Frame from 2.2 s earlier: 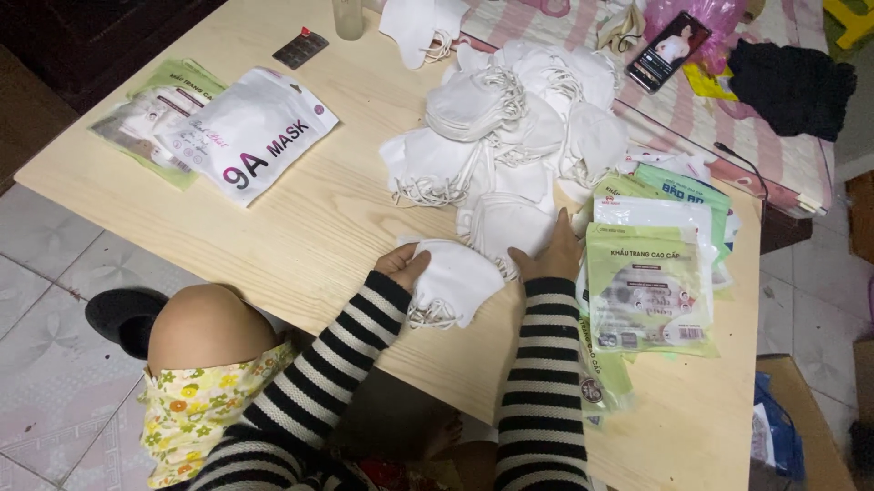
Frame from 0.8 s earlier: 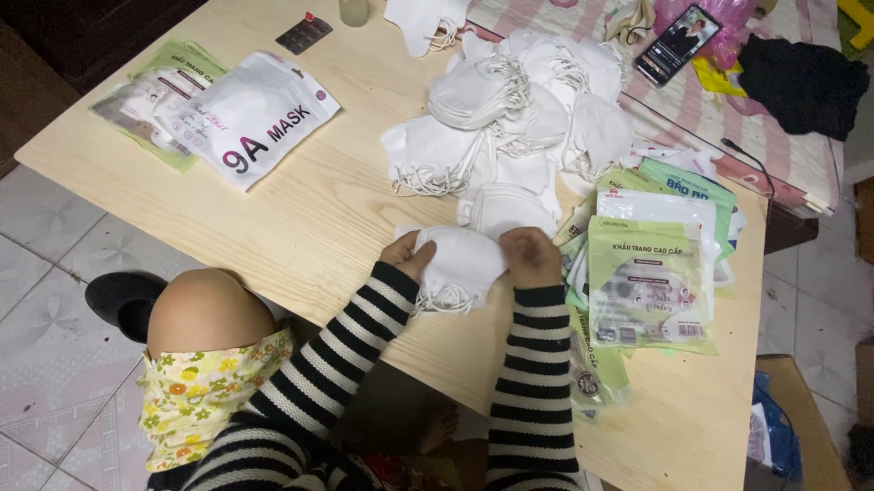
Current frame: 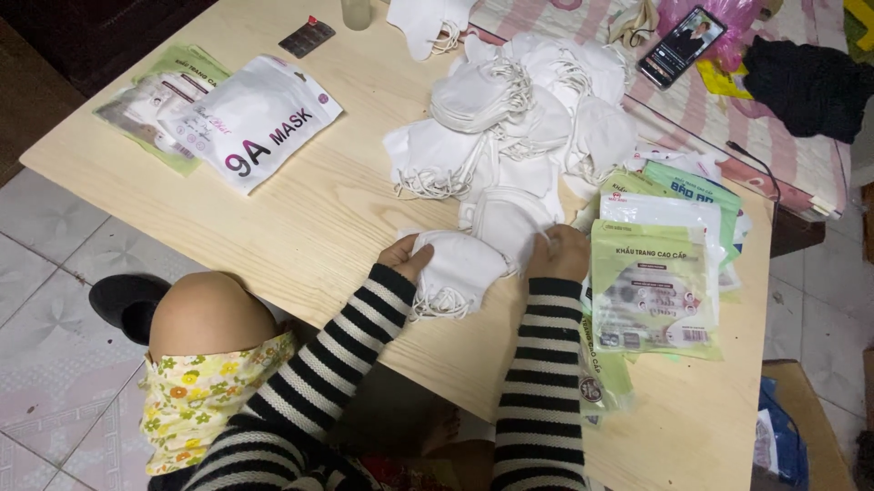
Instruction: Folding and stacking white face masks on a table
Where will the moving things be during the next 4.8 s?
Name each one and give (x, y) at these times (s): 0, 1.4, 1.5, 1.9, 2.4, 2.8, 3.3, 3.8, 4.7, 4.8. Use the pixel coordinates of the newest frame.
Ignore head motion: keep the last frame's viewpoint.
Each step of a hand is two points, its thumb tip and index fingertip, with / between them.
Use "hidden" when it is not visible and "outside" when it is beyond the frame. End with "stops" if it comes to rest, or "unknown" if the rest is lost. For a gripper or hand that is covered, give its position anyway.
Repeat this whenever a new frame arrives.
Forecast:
stack of white face masks: (455, 271) (427, 259) (425, 257) (411, 247) (439, 269) (432, 268) (426, 264) (415, 268) (426, 269) (426, 268)
white face mask: (513, 225) (432, 247) hidden hidden hidden hidden hidden hidden hidden hidden
white face mask: hidden (512, 225) (512, 225) (512, 225) (512, 225) (510, 224) (526, 200) (423, 257) hidden hidden
left hand: (428, 244)/(432, 236) (404, 215)/(409, 208) (396, 210)/(403, 203) (373, 209)/(381, 172) (423, 256)/(436, 234) (414, 253)/(430, 240) (413, 229)/(418, 229) (406, 229)/(409, 232) stops
right hand: (539, 235)/(548, 234) (512, 250)/(520, 248) (511, 259)/(523, 256) (503, 246)/(557, 219) (492, 248)/(555, 208) (506, 245)/(551, 214) (562, 215)/(571, 219) (444, 244)/(451, 238) (507, 238)/(548, 211) (520, 228)/(537, 223)

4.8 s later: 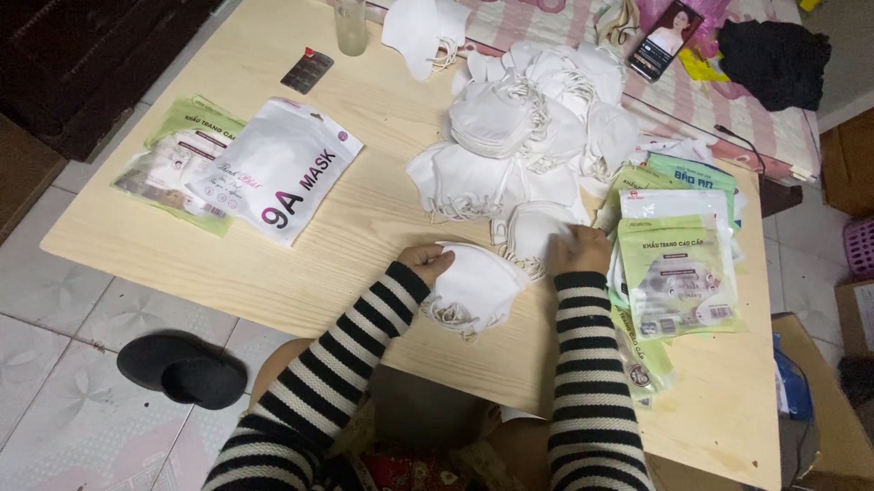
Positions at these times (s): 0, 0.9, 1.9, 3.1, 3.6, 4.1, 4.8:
white face mask: (539, 230) (529, 278) (480, 274) hidden hidden hidden hidden
white face mask: hidden (546, 224) (546, 224) (542, 230) (556, 229) (478, 273) hidden
left hand: (449, 250)/(451, 254) (446, 243)/(449, 248) (445, 247)/(447, 250) (447, 246)/(450, 250) (445, 244)/(448, 246) (445, 248)/(450, 253) (440, 236)/(443, 237)
right hand: (555, 235)/(570, 227) (541, 258)/(539, 255) (538, 239)/(540, 234) (538, 249)/(578, 211) (586, 222)/(593, 220) (500, 261)/(504, 258) (495, 255)/(490, 239)

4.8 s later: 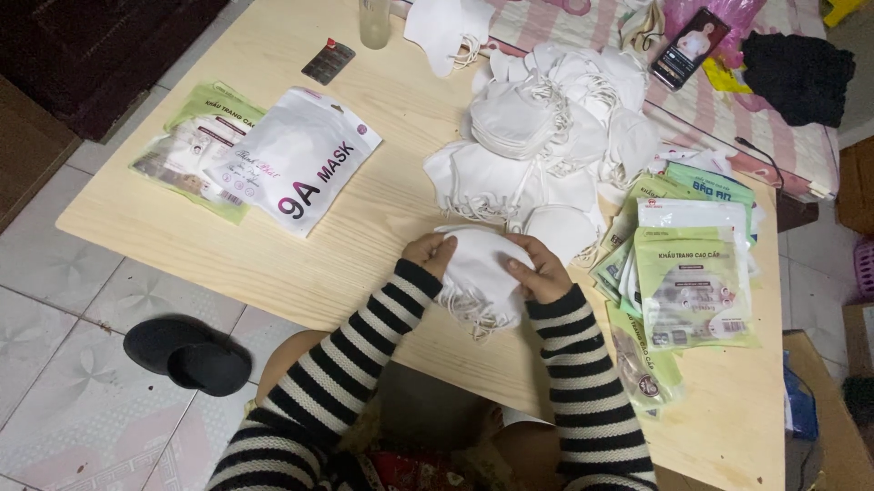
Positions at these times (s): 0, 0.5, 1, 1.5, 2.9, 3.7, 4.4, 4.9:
stack of white face masks: (482, 276) (468, 251) (462, 245) (461, 243) (482, 280) (477, 278) stops
small bunch of white face masks: hidden (491, 308) (496, 293) (499, 290) (532, 252) stops
left hand: (453, 235)/(455, 235) (434, 222)/(440, 221) (425, 219)/(431, 217) (423, 217)/(430, 216) (455, 244)/(458, 246) (459, 243)/(462, 239) stops
right hand: (508, 256)/(504, 239) (501, 257)/(504, 263) (499, 287)/(517, 251) (508, 278)/(519, 258) (512, 261)/(516, 257) (541, 262)/(575, 229) (543, 261)/(568, 241) (543, 262)/(562, 239)

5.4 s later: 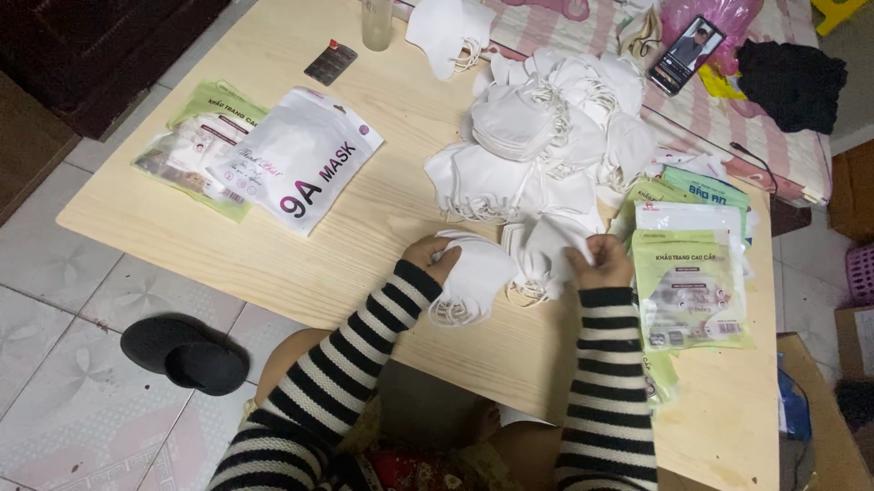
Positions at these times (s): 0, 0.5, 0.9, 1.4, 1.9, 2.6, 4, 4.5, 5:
white face mask: (553, 251) (488, 280) hidden hidden hidden hidden hidden hidden hidden
white face mask: hidden hidden hidden (538, 248) (565, 238) (487, 276) hidden hidden hidden
white face mask: hidden hidden hidden hidden hidden hidden (537, 246) (527, 278) (486, 280)
left hand: (458, 243)/(459, 241) (459, 243)/(461, 243) (463, 248)/(462, 242) (463, 248)/(464, 241) (455, 243)/(456, 237) (467, 249)/(466, 240) (461, 254)/(461, 243) (459, 248)/(461, 240) (473, 257)/(470, 247)
right hand: (567, 247)/(588, 243) (500, 275)/(514, 265) (513, 258)/(523, 245) (546, 265)/(571, 237) (599, 238)/(607, 238) (517, 257)/(523, 255) (540, 259)/(561, 254) (529, 282)/(538, 259) (495, 277)/(510, 257)

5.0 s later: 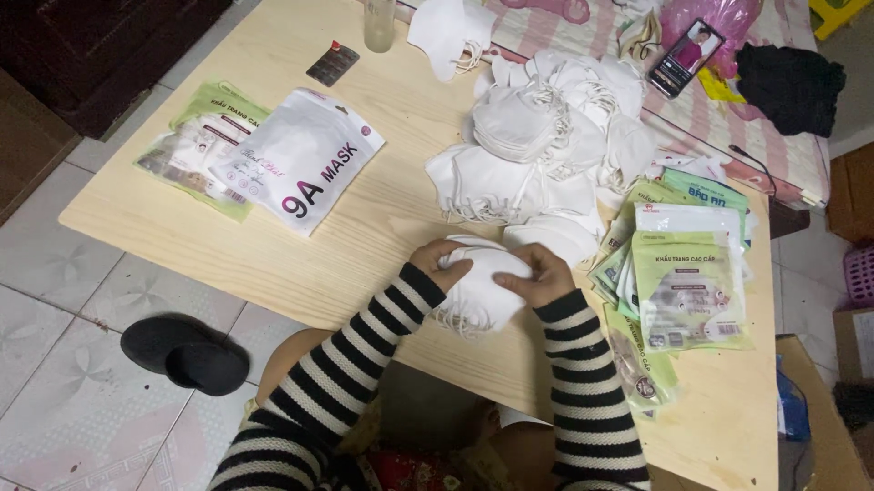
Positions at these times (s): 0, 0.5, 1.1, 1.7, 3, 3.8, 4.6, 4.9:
white face mask: hidden (549, 242) (539, 248) (552, 249) (485, 282) hidden hidden hidden
white face mask: hidden hidden hidden hidden (535, 249) (539, 262) (506, 266) (498, 276)
left hand: (473, 259)/(470, 248) (471, 266)/(472, 248) (470, 273)/(491, 255) (454, 256)/(470, 252) (467, 258)/(469, 257) (460, 244)/(461, 248) (452, 240)/(455, 260) (460, 229)/(459, 239)
right hand: (495, 278)/(510, 259) (485, 291)/(494, 250) (550, 264)/(578, 238) (582, 242)/(592, 240) (552, 261)/(569, 247) (570, 252)/(580, 239) (549, 249)/(554, 242) (536, 254)/(538, 247)

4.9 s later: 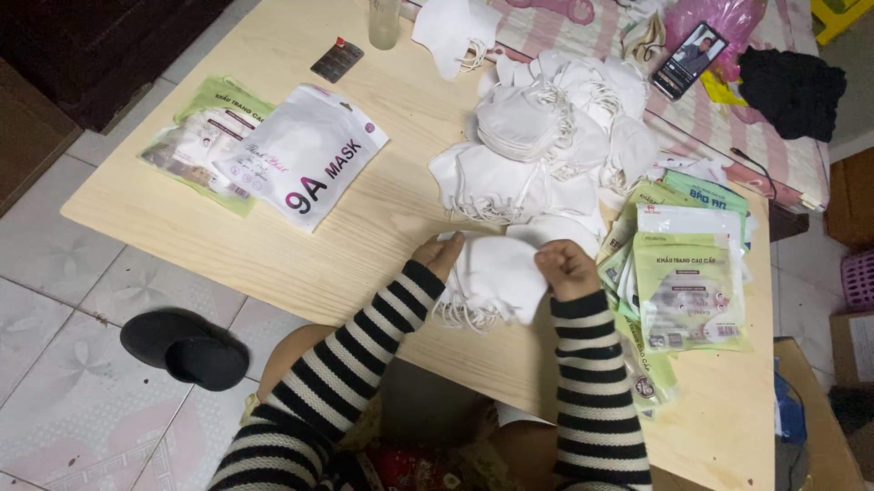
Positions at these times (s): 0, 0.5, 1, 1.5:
stack of white face masks: (475, 286) (484, 284) (483, 285) (523, 271)
left hand: (462, 228)/(461, 238) (466, 255)/(464, 250) (467, 256)/(465, 254) (475, 251)/(467, 222)
right hand: (537, 254)/(540, 248) (545, 262)/(570, 236) (543, 248)/(558, 234) (538, 262)/(567, 229)

